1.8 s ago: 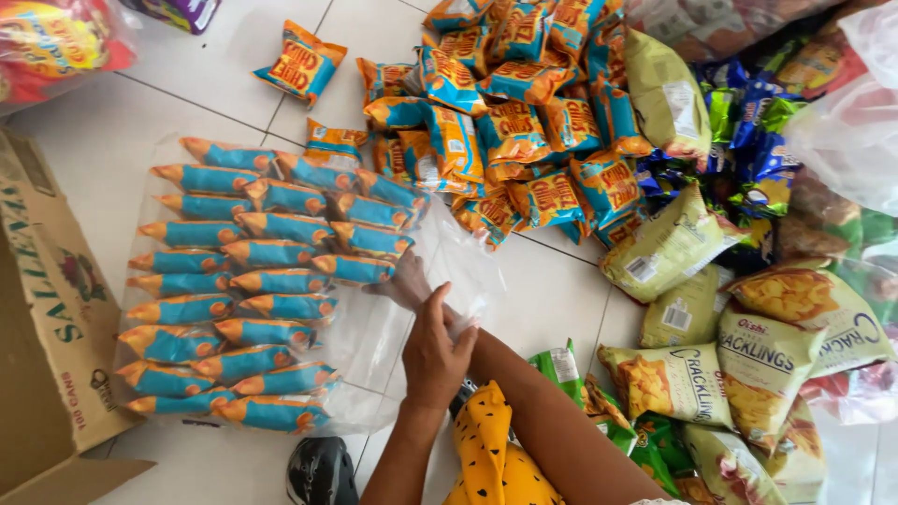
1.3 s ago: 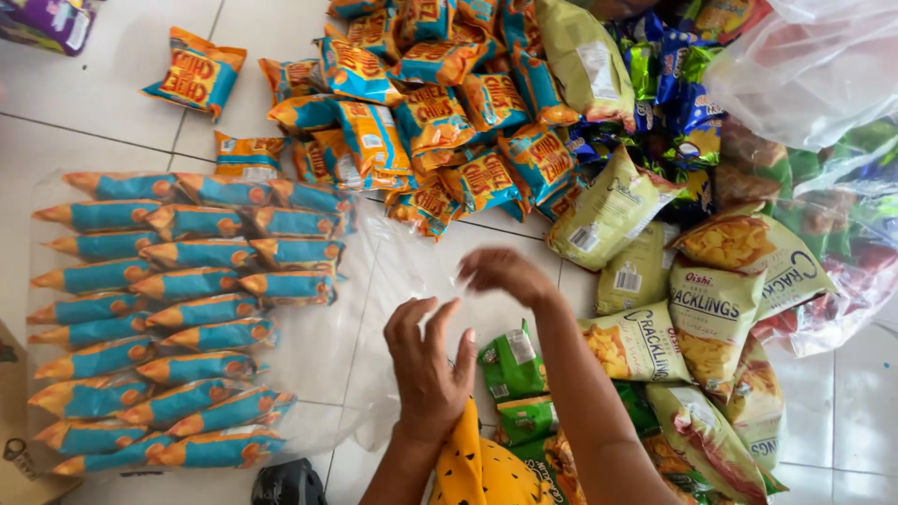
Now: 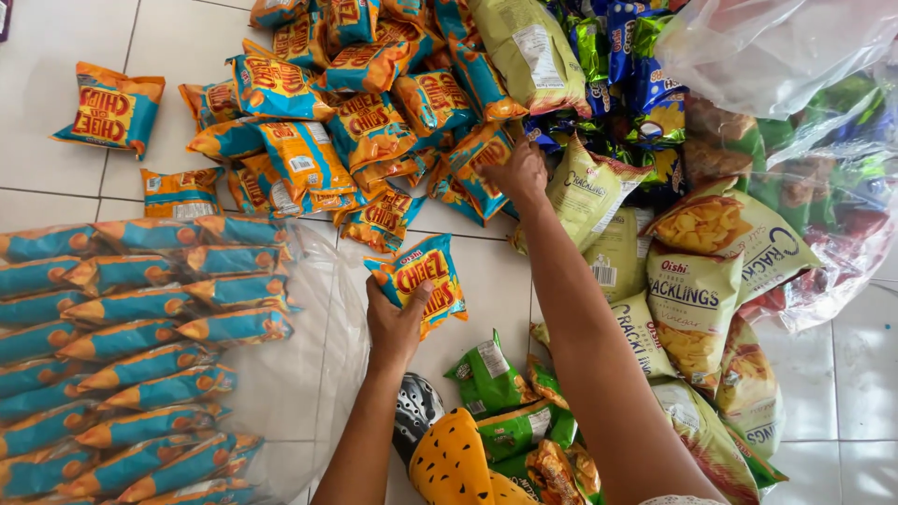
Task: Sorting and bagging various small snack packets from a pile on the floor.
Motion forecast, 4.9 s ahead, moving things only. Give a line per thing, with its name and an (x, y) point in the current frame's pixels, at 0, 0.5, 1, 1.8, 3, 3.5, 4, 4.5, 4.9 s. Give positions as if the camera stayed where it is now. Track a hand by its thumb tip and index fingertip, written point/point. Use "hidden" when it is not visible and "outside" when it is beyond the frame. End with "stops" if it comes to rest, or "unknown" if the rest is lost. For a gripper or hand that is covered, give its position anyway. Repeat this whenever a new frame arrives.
clear plastic bag of snack packets: (152, 358) (152, 358) (152, 358) (152, 358) (152, 358) (159, 353) (158, 352) (164, 353) (151, 377)
orange and teal Cheez Chips packet: (420, 283) (404, 281) (399, 310) (464, 389) (418, 332) (323, 350) (266, 338) (240, 342) (248, 363)
orange and teal Cheez Chips packet: (478, 157) (480, 250) (478, 326) (510, 447) (432, 349) (312, 395) (264, 367) (233, 377) (241, 400)
left hand: (428, 281)/(397, 273) (411, 285)/(373, 275) (415, 319)/(392, 298) (482, 398)/(465, 348) (391, 414)/(380, 377) (361, 392)/(351, 361) (343, 405)/(341, 367) (344, 401)/(344, 366) (351, 399)/(344, 373)
right hand: (478, 168)/(519, 131) (500, 258)/(502, 206) (505, 327)/(491, 278) (519, 472)/(492, 461) (427, 362)/(434, 318) (354, 377)/(353, 344) (277, 383)/(274, 335) (255, 394)/(254, 329) (325, 379)/(311, 343)

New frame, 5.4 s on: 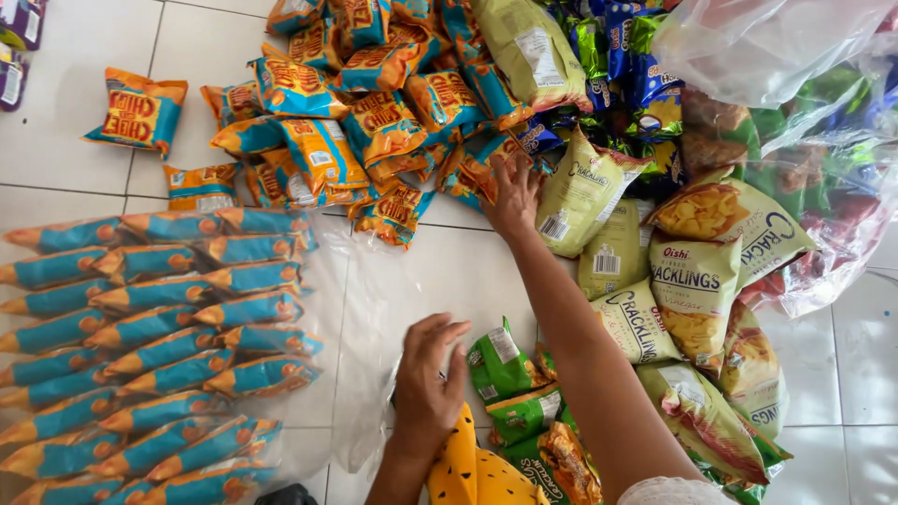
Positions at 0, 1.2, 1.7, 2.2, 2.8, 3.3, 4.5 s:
clear plastic bag of snack packets: (175, 358) (175, 358) (175, 358) (175, 358) (175, 358) (175, 358) (139, 361)
orange and teal Cheez Chips packet: (494, 159) (460, 305) (454, 297) (452, 308) (479, 372) (422, 315) (276, 373)
orange and teal Cheez Chips packet: (462, 177) (471, 167) (486, 198) (514, 343) (499, 407) (451, 325) (298, 391)
left hand: (456, 350)/(457, 323) (459, 304)/(437, 289) (453, 298)/(435, 283) (454, 321)/(441, 300) (501, 386)/(448, 311) (401, 365)/(366, 339) (361, 360)/(346, 335)
right hand: (483, 201)/(494, 157) (477, 181)/(490, 188) (504, 209)/(515, 190) (538, 321)/(512, 287) (515, 404)/(460, 308) (462, 330)/(449, 290) (360, 355)/(358, 337)

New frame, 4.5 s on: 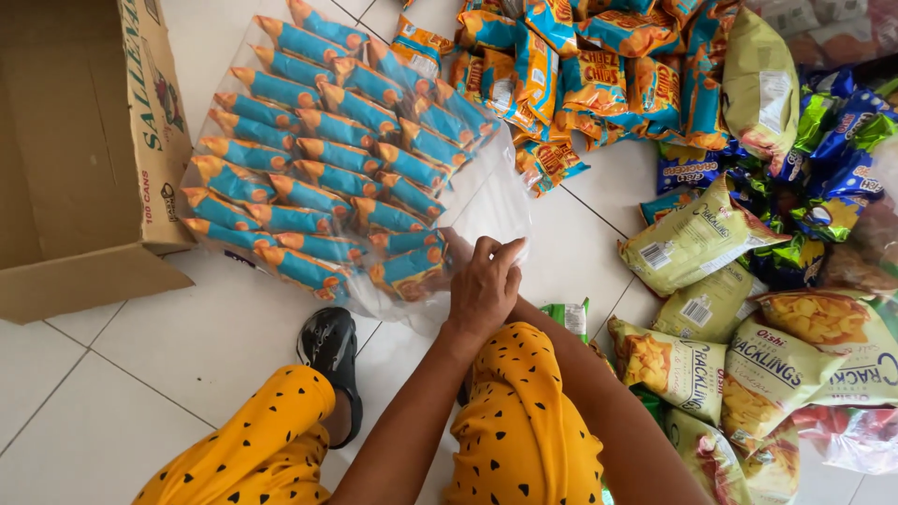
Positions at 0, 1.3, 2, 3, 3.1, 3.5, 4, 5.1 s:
clear plastic bag of snack packets: (344, 161) (364, 163) (353, 169) (332, 181) stops
orange and teal Cheez Chips packet: (407, 243) (389, 261) stops
orange and teal Cheez Chips packet: (411, 268) (396, 277) (372, 292) stops
orange and teal Cheez Chips packet: (535, 77) (535, 77) (535, 77) (535, 77) (522, 82) (583, 150) (532, 226) (579, 279)
orange and teal Cheez Chips packet: (593, 84) (593, 84) (593, 84) (593, 84) (593, 84) (593, 84) (593, 84) (589, 215)
left hand: (517, 267)/(522, 239) (509, 284)/(508, 258) (514, 281)/(513, 251) (535, 238)/(525, 202) (534, 233)/(527, 200) (548, 230)/(534, 200) (560, 225)/(531, 198) (602, 299)/(563, 235)
right hand: (462, 274)/(461, 261) (413, 287)/(427, 241) (482, 286)/(472, 274) (511, 128)/(532, 76) (509, 127)/(515, 79) (598, 176)/(611, 149) (628, 207)/(617, 193) (621, 318)/(636, 251)

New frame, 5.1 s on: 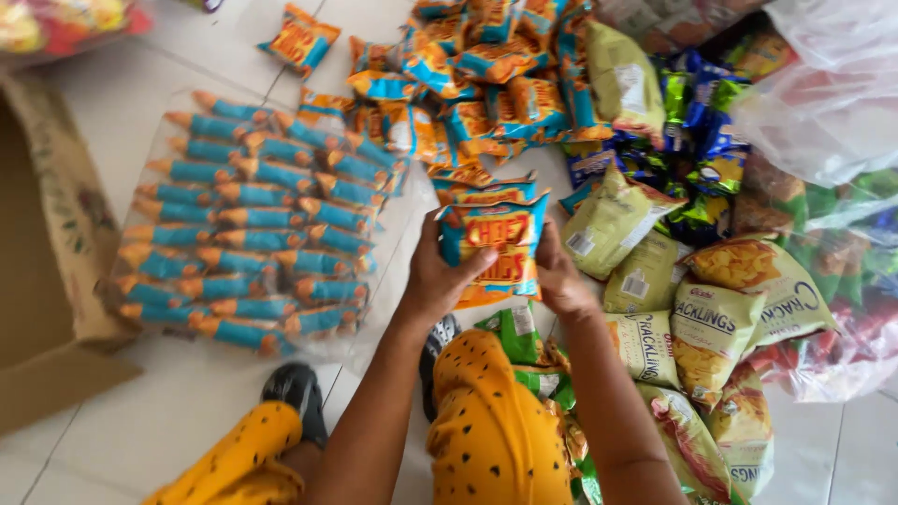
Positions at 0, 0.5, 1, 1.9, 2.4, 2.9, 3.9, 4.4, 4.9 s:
clear plastic bag of snack packets: (260, 224) (260, 224) (260, 224) (271, 214) (276, 206) (270, 209) (264, 221) (265, 219) (275, 216)
orange and teal Cheez Chips packet: (491, 250) (520, 339) (501, 314) (440, 297) (361, 299) (342, 309) (312, 346) (317, 350) (290, 340)
orange and teal Cheez Chips packet: (491, 196) (537, 289) (480, 288) (450, 280) (385, 280) (350, 290) (306, 325) (324, 326) (302, 315)
left hand: (492, 251)/(454, 209) (532, 336)/(533, 276) (478, 295)/(465, 254) (412, 288)/(408, 270) (424, 295)/(420, 268) (410, 309)/(406, 286) (406, 334)/(401, 316) (393, 339)/(383, 332) (412, 346)/(406, 337)
right hand: (522, 269)/(526, 213) (529, 348)/(529, 214) (508, 305)/(515, 245) (441, 285)/(452, 280) (420, 285)/(411, 272) (398, 284)/(388, 270) (341, 325)/(325, 310) (337, 343)/(328, 313) (323, 329)/(313, 296)

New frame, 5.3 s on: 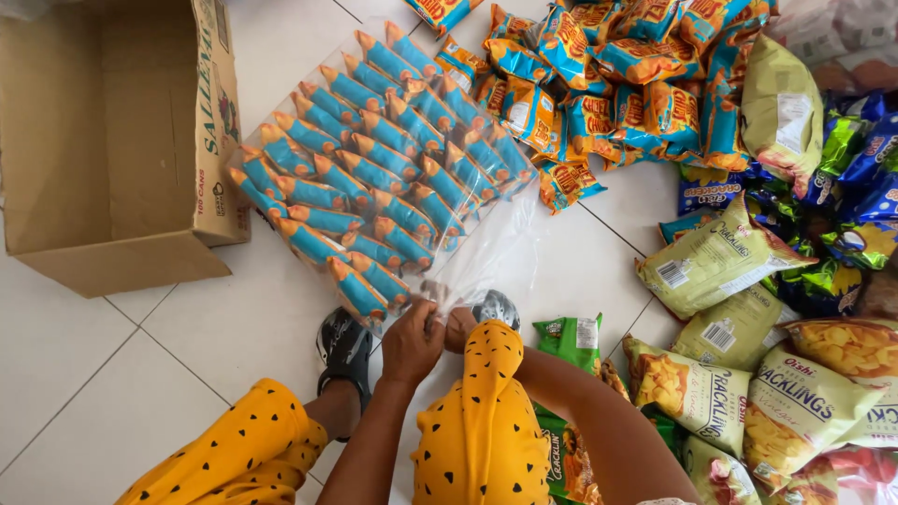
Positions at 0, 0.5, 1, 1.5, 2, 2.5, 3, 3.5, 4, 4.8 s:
clear plastic bag of snack packets: (386, 175) (385, 176) (387, 164) (399, 160) (388, 171) (376, 174) (380, 167) (374, 123) stops
orange and teal Cheez Chips packet: (356, 289) (349, 293) (322, 266) (322, 258) stops
orange and teal Cheez Chips packet: (380, 279) (372, 278) (358, 250) (396, 192) stops
orange and teal Cheez Chips packet: (529, 114) (529, 114) (529, 114) (529, 114) (529, 114) (529, 114) (529, 114) (547, 122) (567, 205) (518, 203)
orange and teal Cheez Chips packet: (567, 182) (567, 182) (567, 182) (567, 182) (567, 182) (567, 182) (567, 182) (567, 182) (567, 182) (590, 201)
left hand: (440, 321)/(436, 309) (462, 334)/(456, 326) (446, 326)/(438, 314) (484, 291)/(484, 282) (461, 270)/(463, 247) (446, 266)/(488, 260) (424, 244)/(431, 237) (443, 212)/(451, 205) (565, 219)/(557, 159) (518, 207)/(501, 175)
right hand: (389, 326)/(376, 288) (389, 327)/(372, 317) (384, 308)/(356, 293) (409, 270)/(445, 232) (448, 301)/(449, 278) (549, 334)/(550, 306) (568, 251)/(570, 223) (549, 175)/(534, 152) (587, 209)/(595, 186) (593, 211)/(634, 200)

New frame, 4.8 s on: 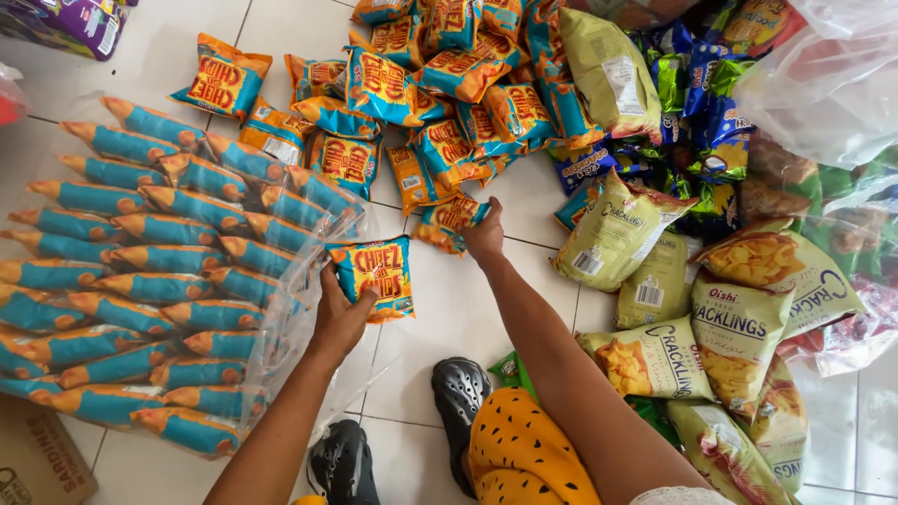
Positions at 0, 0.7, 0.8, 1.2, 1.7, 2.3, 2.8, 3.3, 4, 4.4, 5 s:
clear plastic bag of snack packets: (175, 281) (175, 281) (175, 281) (175, 281) (175, 281) (149, 289) (166, 286) (174, 272) (182, 276) (184, 282) (211, 276)
orange and teal Cheez Chips packet: (373, 278) (364, 276) (380, 286) (376, 298) (394, 348) (365, 343) (336, 280) (358, 264) (360, 246) (354, 249) (360, 228)
orange and teal Cheez Chips packet: (452, 222) (406, 270) (401, 274) (399, 291) (413, 348) (377, 330) (366, 255) (375, 236) (380, 222) (375, 229) (373, 215)
left hand: (375, 287)/(341, 257) (376, 277)/(367, 253) (396, 292)/(364, 253) (392, 315)/(352, 263) (384, 377)/(351, 327) (327, 333)/(306, 289) (393, 365)/(369, 314) (388, 348)/(364, 309) (400, 330)/(374, 294) (405, 296)/(370, 266) (416, 259)/(373, 241)
right hand: (459, 230)/(492, 201) (425, 279)/(438, 226) (417, 291)/(429, 236) (418, 314)/(428, 233) (417, 351)/(404, 312) (376, 347)/(382, 313) (358, 294)/(380, 270) (391, 285)/(402, 256) (394, 260)/(406, 243) (413, 281)/(410, 265) (424, 292)/(407, 292)

